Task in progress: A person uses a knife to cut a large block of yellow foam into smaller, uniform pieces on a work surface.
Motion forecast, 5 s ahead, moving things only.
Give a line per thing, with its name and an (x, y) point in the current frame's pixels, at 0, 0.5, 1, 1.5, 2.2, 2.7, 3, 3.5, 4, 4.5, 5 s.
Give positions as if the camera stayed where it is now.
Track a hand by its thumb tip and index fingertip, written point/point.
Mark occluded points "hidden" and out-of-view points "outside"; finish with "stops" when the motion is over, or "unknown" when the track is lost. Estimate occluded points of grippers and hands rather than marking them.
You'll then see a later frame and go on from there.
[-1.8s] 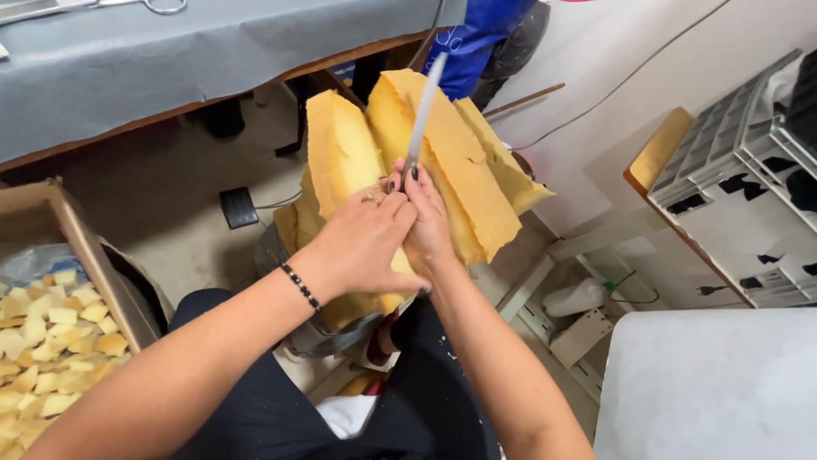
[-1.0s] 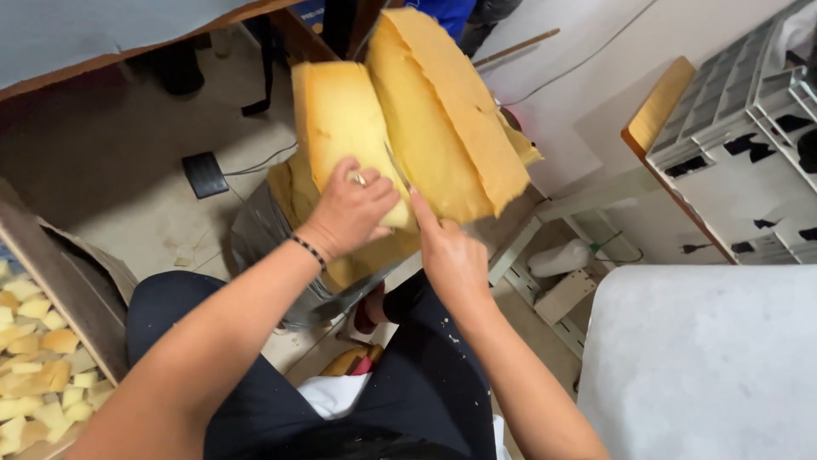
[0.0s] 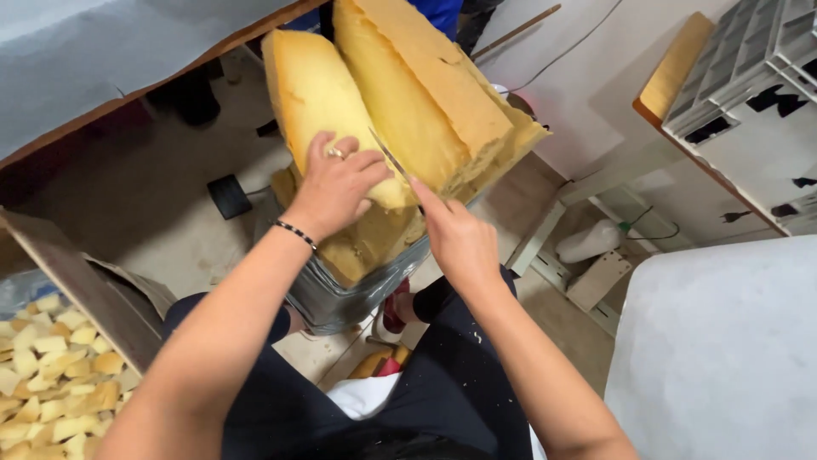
large yellow foam block: (383, 112) (413, 139) (390, 122) (387, 121) (390, 127) (388, 114) (372, 113) (387, 124) (370, 121) (394, 135) (382, 140)
kitchen knife: (397, 166) (415, 208) (455, 241) (381, 140) (421, 256) (368, 118) (380, 135) (396, 165) (405, 244) (417, 197) (389, 207)
left hand: (370, 200)/(382, 176) (388, 210)/(393, 202) (360, 196)/(384, 174) (384, 206)/(384, 206) (370, 185)/(369, 186) (376, 196)/(378, 192) (365, 192)/(363, 189) (366, 176)/(365, 172) (342, 172)/(348, 163) (375, 215)/(389, 203) (349, 211)/(357, 205)
right hand: (431, 211)/(411, 182) (442, 253)/(424, 218) (484, 294)/(469, 261) (401, 186)/(386, 151) (443, 307)/(431, 271) (397, 168)/(377, 132) (404, 180)/(387, 147) (418, 204)/(403, 175) (421, 289)/(411, 257) (441, 251)/(428, 215) (415, 251)/(397, 217)

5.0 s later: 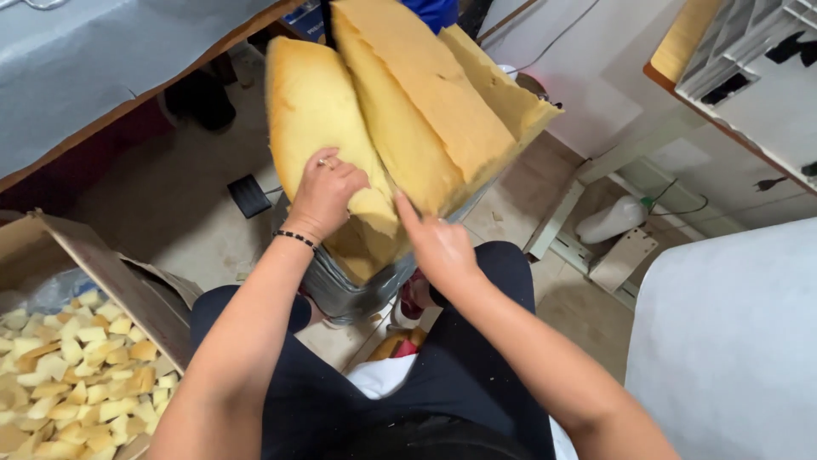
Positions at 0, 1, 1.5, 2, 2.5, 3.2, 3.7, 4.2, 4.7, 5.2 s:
large yellow foam block: (383, 121) (424, 188) (433, 185) (459, 196) (462, 216) (444, 182) (404, 160) (394, 139) (370, 138) (372, 137)
kitchen knife: (392, 187) (342, 25) (336, 25) (428, 60) (474, 61) outside (394, 131) (419, 122) (384, 135) (374, 150)
left hand: (356, 194)/(363, 188) (390, 254)/(404, 265) (367, 135)/(348, 62) (430, 187)/(417, 211) (396, 260)/(376, 279) (367, 226)/(339, 234) (320, 199)/(275, 177) (395, 247)/(365, 172) (386, 194)/(351, 154) (375, 191)/(347, 136)
right hand: (421, 229)/(400, 195) (408, 65)/(389, 55) (355, 58)/(376, 54) (451, 77)/(472, 80) (482, 87)/(489, 102) (458, 17)/(471, 23) (383, 157)/(385, 162) (406, 144)/(406, 154) (412, 172)/(392, 135) (403, 184)/(383, 160)

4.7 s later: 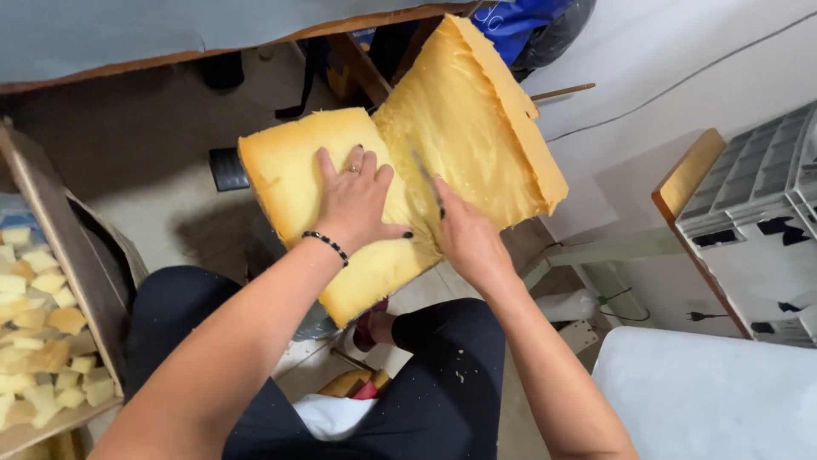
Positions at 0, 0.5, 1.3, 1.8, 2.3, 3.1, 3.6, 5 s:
large yellow foam block: (408, 172) (408, 171) (415, 189) (410, 194) (430, 229) (428, 237) (417, 206) (400, 177)
kitchen knife: (428, 176) (405, 184) (416, 168) (409, 217) (469, 307) (431, 269) (463, 276) (416, 200)
left hand: (406, 232)/(383, 181) (392, 224)/(383, 161) (384, 251)/(400, 201) (369, 242)/(391, 202) (407, 271)/(408, 230) (393, 272)/(399, 235) (412, 269)/(400, 216) (394, 256)/(393, 247)
right hand: (443, 222)/(435, 179) (423, 227)/(409, 196) (432, 206)/(420, 179) (434, 261)/(416, 228) (498, 352)/(481, 313) (454, 316)/(439, 280) (493, 341)/(481, 298) (432, 246)/(420, 214)

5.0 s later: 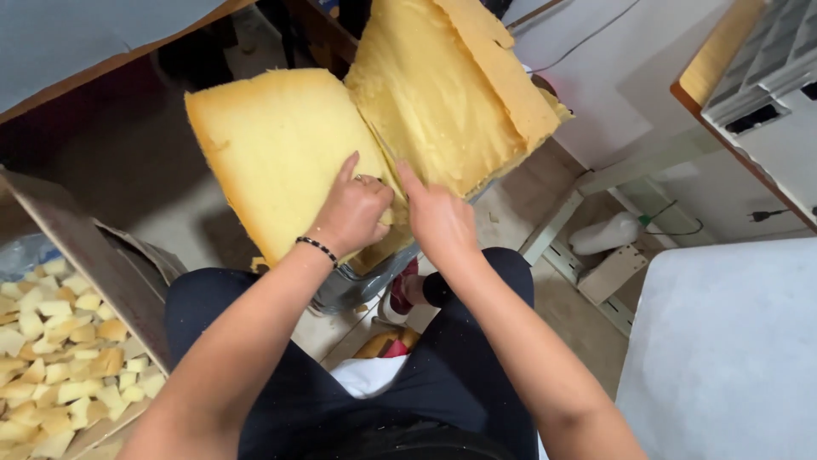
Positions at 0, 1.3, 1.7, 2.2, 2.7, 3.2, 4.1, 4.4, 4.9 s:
large yellow foam block: (373, 134) (372, 144) (386, 154) (380, 151) (380, 151) (430, 223) (422, 240) (434, 238) (436, 238)
kitchen knife: (389, 153) (375, 145) (421, 260) (380, 139) (424, 255) (351, 97) (394, 87) (425, 99) (441, 88)
left hand: (385, 216)/(382, 207) (376, 230)/(373, 218) (377, 238)/(376, 215) (379, 239)/(373, 231) (376, 242)/(369, 230) (403, 311)/(400, 300) (383, 229)/(342, 191) (394, 225)/(363, 196) (397, 183)/(385, 182)
right hand: (416, 197)/(398, 167) (394, 187)/(376, 159) (450, 299)/(430, 262) (406, 190)/(388, 157) (453, 300)/(435, 268) (383, 126)/(392, 121) (427, 115)/(423, 116) (447, 116)/(461, 116) (461, 120)/(484, 125)

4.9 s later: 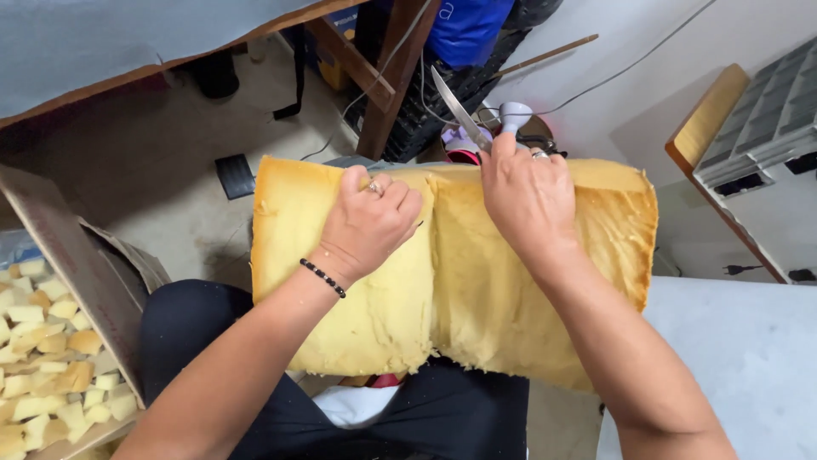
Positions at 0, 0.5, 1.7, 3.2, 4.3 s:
large yellow foam block: (447, 268) (437, 308) (443, 308) (417, 298) (428, 295)
kitchen knife: (467, 123) (423, 173) (399, 229) (395, 267) (401, 238)
left hand: (413, 210)/(402, 208) (422, 261)/(383, 241) (388, 258)/(384, 250) (353, 250)/(348, 243) (378, 240)/(360, 240)
right hand: (483, 156)/(505, 163) (452, 202)/(441, 176) (432, 249)/(411, 234) (440, 301)/(405, 278) (426, 273)/(409, 243)

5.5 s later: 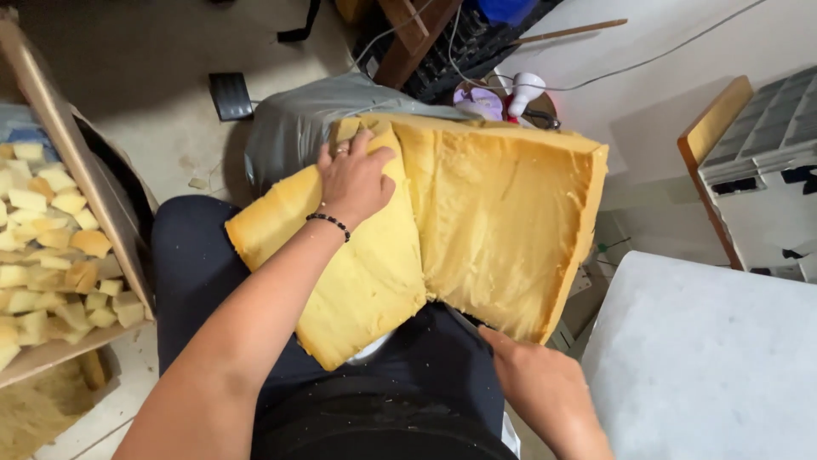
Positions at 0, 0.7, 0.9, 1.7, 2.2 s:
large yellow foam block: (424, 233) (425, 245) (425, 244) (421, 249) (423, 233)
kitchen knife: (467, 325) (401, 160) (380, 147) (405, 258) (437, 223)
left hand: (380, 179)/(390, 165) (384, 160)/(369, 172) (380, 167)/(368, 178) (361, 179)/(354, 181) (391, 173)/(390, 140)
right hand: (491, 353)/(482, 330) (418, 193)/(406, 165) (400, 181)/(387, 156) (445, 309)/(412, 268) (448, 273)/(444, 230)

